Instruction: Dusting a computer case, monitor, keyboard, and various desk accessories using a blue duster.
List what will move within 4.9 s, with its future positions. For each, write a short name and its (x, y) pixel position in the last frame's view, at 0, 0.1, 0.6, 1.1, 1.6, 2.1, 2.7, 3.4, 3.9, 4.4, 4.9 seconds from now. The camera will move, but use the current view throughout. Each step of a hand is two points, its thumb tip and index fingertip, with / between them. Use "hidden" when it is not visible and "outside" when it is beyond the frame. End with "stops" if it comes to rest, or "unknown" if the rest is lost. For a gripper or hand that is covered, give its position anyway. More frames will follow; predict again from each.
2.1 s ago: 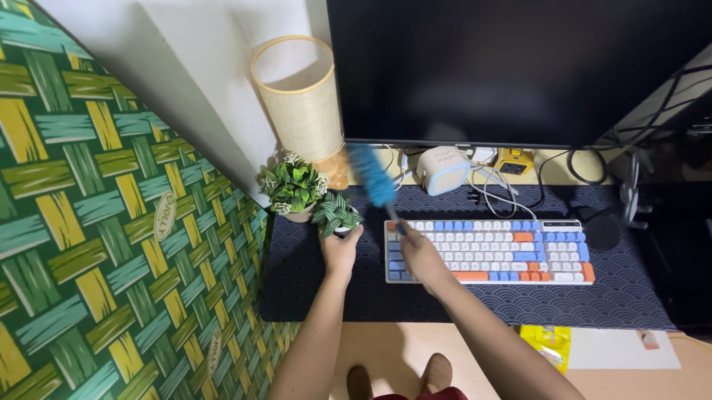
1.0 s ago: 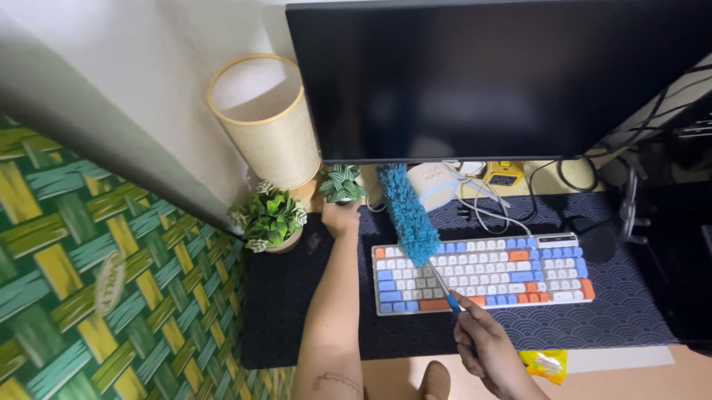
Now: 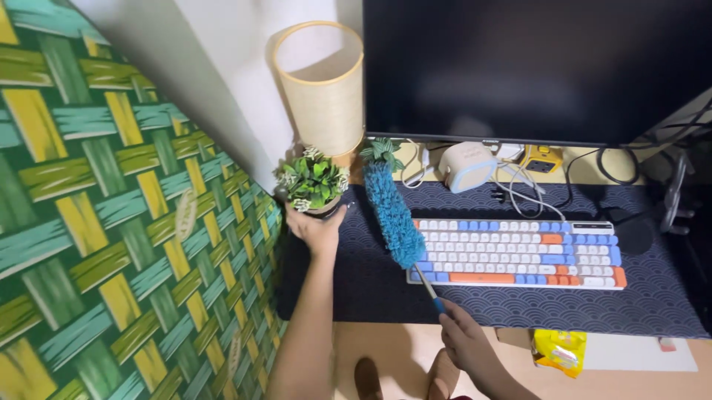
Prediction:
blue fluffy duster: (398, 230) (400, 231) (371, 218) (401, 230) (518, 304) outside outside outside outside outside outside
flowering plant in woven basket: (314, 187) (315, 184) (320, 206) (356, 238) (483, 307) outside outside outside outside outside outside
left hand: (342, 207)/(285, 199) (342, 202)/(284, 191) (350, 216)/(301, 191) (382, 249)/(335, 210) (491, 320)/(450, 268) outside/(604, 395) outside outside outside outside outside
right hand: (443, 318)/(436, 304) (446, 320)/(439, 304) (444, 320)/(446, 291) (459, 355)/(464, 326) outside outside outside outside outside outside outside

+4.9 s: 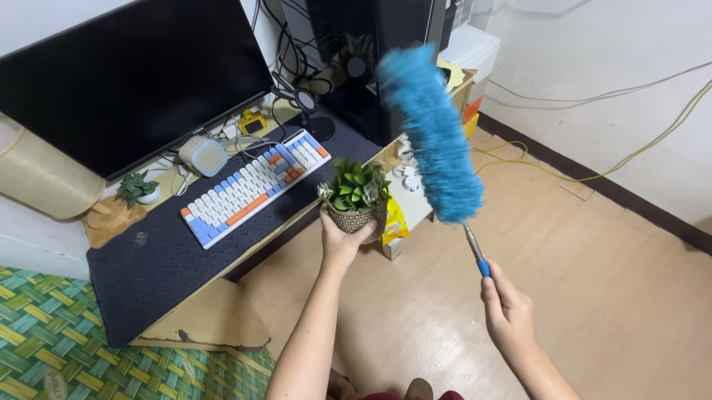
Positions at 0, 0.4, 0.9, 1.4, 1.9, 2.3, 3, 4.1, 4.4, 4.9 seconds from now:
blue fluffy duster: (439, 156) (382, 197) (362, 169) (234, 192) (158, 220) (146, 210) (154, 252) (105, 227) (159, 258) (195, 287)
flowering plant in woven basket: (354, 197) (344, 205) (306, 200) (181, 226) outside outside outside outside outside (41, 245)
left hand: (374, 223)/(333, 195) (369, 225)/(319, 198) (334, 222)/(282, 201) (234, 230)/(175, 235) (80, 255)/(12, 285) (64, 268)/outside (59, 264)/outside (57, 255)/outside (65, 254)/(9, 281) (113, 247)/(62, 266)
right hand: (479, 279)/(478, 260) (463, 275)/(459, 262) (436, 265)/(434, 248) (335, 254)/(330, 238) (241, 238)/(240, 225) (207, 191)/(204, 187) (197, 193)/(199, 196) (153, 218)/(153, 214) (209, 219)/(210, 218) (247, 236)/(249, 238)

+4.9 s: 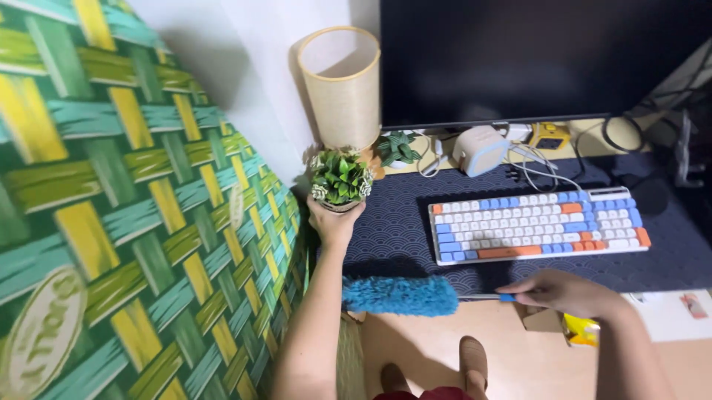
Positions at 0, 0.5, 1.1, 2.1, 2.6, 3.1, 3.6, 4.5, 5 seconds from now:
blue fluffy duster: (414, 297) (468, 260) (434, 283) (575, 219) (639, 223) (607, 232) (593, 225) (514, 197) (627, 198)
flowering plant in woven basket: (339, 181) (344, 180) (349, 180) (368, 180) stops
white cube speaker with blue trim: (481, 150) (481, 150) (481, 150) (481, 150) (481, 150) (481, 150) (487, 161) (454, 174) (469, 166)
left hand: (364, 203)/(314, 190) (363, 207)/(321, 184) (366, 202)/(311, 188) (448, 192)/(446, 184) (509, 211)/(507, 190) (485, 193)/(462, 167) (490, 180)/(458, 148) (482, 188)/(445, 164) (475, 181)/(445, 154)
right hand: (513, 299)/(499, 292) (581, 304)/(572, 296) (545, 304)/(530, 292) (696, 306)/(671, 295) outside outside/(699, 304) (692, 326)/(685, 318) (608, 292)/(606, 264) (666, 308)/(669, 287)

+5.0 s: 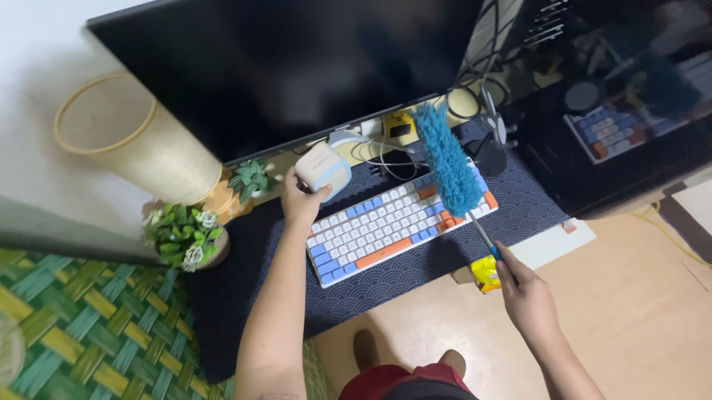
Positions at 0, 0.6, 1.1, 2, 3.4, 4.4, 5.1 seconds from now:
blue fluffy duster: (451, 172) (442, 147) (453, 154) (489, 159) (441, 137) (438, 141) (464, 112)
white cube speaker with blue trim: (323, 171) (336, 157) (341, 150) stops
left hand: (328, 188)/(293, 167) (339, 172)/(311, 148) (376, 169)/(381, 156) (407, 146)/(408, 137) (392, 177)/(388, 164) (397, 170)/(396, 159) (406, 160)/(405, 150)
right hand: (498, 265)/(499, 244) (470, 213)/(468, 198) (491, 222)/(491, 206) (563, 222)/(550, 205) (477, 201)/(472, 176) (447, 203)/(451, 186) (451, 170)/(456, 153)

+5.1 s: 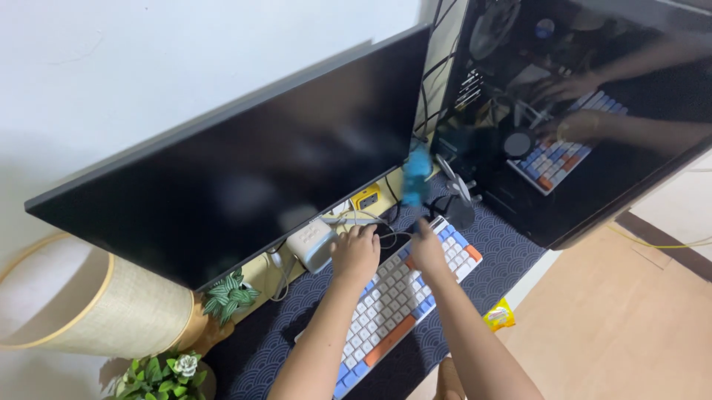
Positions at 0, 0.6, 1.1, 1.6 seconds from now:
blue fluffy duster: (416, 181) (397, 189) (400, 185) (420, 172)
right hand: (419, 235)/(420, 218) (413, 241)/(411, 223) (409, 234)/(407, 217) (419, 212)/(420, 200)

